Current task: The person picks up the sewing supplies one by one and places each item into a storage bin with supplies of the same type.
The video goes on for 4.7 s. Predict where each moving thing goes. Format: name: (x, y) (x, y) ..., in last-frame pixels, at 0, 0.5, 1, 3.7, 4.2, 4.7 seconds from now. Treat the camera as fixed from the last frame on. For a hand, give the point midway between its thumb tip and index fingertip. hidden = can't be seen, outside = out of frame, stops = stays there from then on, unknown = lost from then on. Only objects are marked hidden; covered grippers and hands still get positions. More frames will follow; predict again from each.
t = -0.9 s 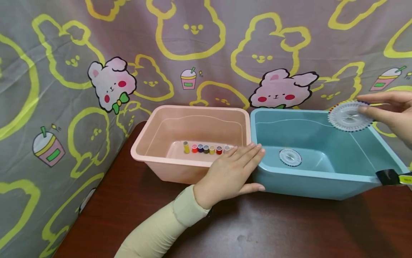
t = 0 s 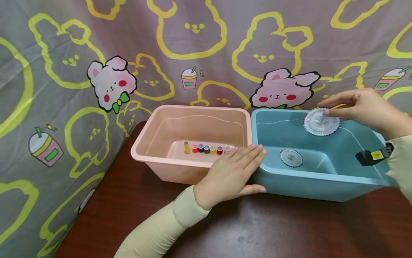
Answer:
round wheel of sewing pins: (321, 121) (311, 135) (314, 143) (313, 165) stops
right hand: (320, 109) (306, 124) (307, 137) unknown

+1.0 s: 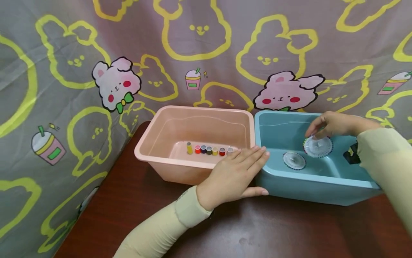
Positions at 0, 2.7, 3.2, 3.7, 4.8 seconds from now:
round wheel of sewing pins: (317, 145) (317, 168) stops

